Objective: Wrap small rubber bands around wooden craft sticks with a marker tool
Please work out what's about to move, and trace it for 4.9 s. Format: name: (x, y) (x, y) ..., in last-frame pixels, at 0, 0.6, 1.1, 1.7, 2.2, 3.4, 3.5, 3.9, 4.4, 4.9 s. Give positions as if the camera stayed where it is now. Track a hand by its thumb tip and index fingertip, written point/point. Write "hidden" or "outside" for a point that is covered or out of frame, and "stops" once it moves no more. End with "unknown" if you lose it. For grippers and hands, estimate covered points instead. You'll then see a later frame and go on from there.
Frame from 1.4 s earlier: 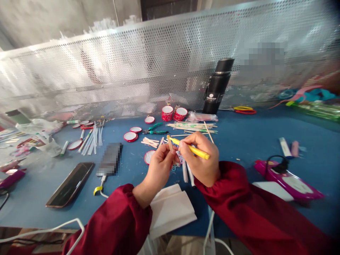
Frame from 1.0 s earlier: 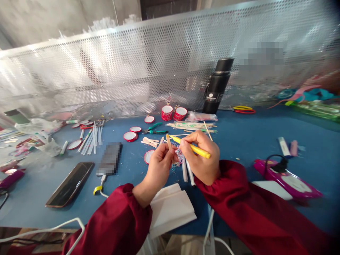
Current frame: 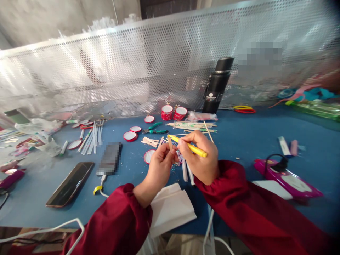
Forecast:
wooden craft stick: (170, 144) (170, 143) (170, 144) (169, 143) (170, 143) (170, 144) (170, 144) (169, 143) (166, 143) (163, 144)
yellow marker: (189, 146) (189, 148) (188, 148) (188, 148) (190, 146) (190, 147) (190, 147) (190, 148) (199, 137) (207, 134)
left hand: (181, 146)/(176, 151) (180, 146)/(176, 152) (180, 145)/(176, 152) (180, 146)/(176, 150) (179, 146)/(176, 150) (181, 147)/(176, 152) (180, 147)/(176, 152) (180, 146)/(176, 150) (176, 146)/(174, 149) (171, 144)/(169, 149)
right hand: (181, 141)/(183, 144) (182, 142)/(183, 145) (181, 143)/(182, 146) (181, 141)/(183, 145) (183, 139)/(184, 144) (183, 141)/(185, 145) (183, 141)/(185, 146) (182, 142)/(185, 146) (190, 132)/(188, 132) (203, 135)/(202, 134)

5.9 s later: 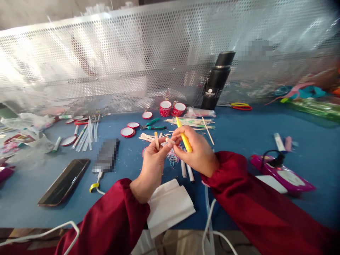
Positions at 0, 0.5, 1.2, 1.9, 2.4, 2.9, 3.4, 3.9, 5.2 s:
wooden craft stick: (157, 142) (146, 138) (149, 138) (154, 141) (158, 142) (158, 142) (157, 142) (157, 142) (170, 140)
yellow marker: (184, 135) hidden (179, 148) (199, 128) (201, 146) (199, 140) stops
grey marker: (194, 153) (194, 153) (194, 153) (194, 153) (194, 153) (194, 152) (194, 141) (191, 133) (193, 138)
left hand: (175, 140)/(170, 142) (156, 131)/(157, 138) (158, 132)/(157, 143) (170, 138)/(168, 140) (174, 142)/(167, 146) (175, 142)/(167, 147) (175, 142)/(167, 147) (175, 142)/(167, 147) (184, 149)/(178, 156)
right hand: (173, 145)/(174, 136) (186, 140)/(175, 137) (174, 149)/(174, 148) (193, 128)/(189, 125) (199, 140)/(199, 137) (196, 153)/(197, 154) (196, 144)/(201, 148) (193, 138)/(196, 141) (174, 142)/(180, 138)

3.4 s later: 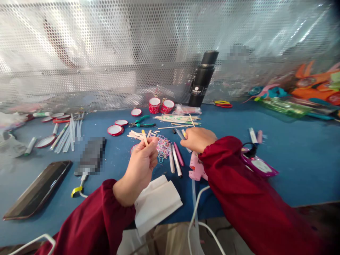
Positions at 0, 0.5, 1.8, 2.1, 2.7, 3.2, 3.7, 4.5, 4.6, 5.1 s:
wooden craft stick: (145, 138) (145, 139) (158, 136) stops
grey marker: (182, 137) (179, 129) (178, 132) (182, 128) (183, 125) (191, 137) (185, 142) stops
left hand: (162, 138)/(156, 143) (162, 138)/(156, 143) (171, 145)/(166, 152) (169, 143)/(166, 155) (171, 144)/(171, 153) (166, 141)/(166, 154) (169, 143)/(167, 155) stops
right hand: (184, 140)/(188, 143) (181, 134)/(184, 136) (162, 138)/(168, 134) (163, 136)/(172, 130) (189, 124)/(176, 125) (181, 133)/(173, 131) (170, 138)/(173, 140) stops

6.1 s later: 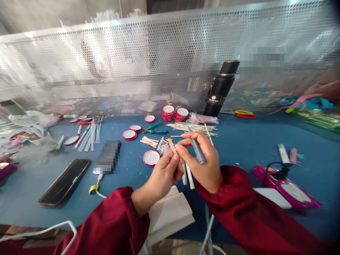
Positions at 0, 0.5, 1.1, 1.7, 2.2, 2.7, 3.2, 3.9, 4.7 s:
grey marker: (197, 147) (197, 147) (196, 148) (199, 146) (196, 157) (194, 159) (196, 154) (193, 160) (193, 162)
right hand: (178, 145)/(182, 138) (176, 148)/(185, 140) (175, 148)/(185, 139) (185, 140)/(187, 136) (182, 148)/(181, 146) (179, 149)/(182, 153) (183, 146)/(186, 151) (180, 148)/(184, 154) (179, 150)/(182, 156)

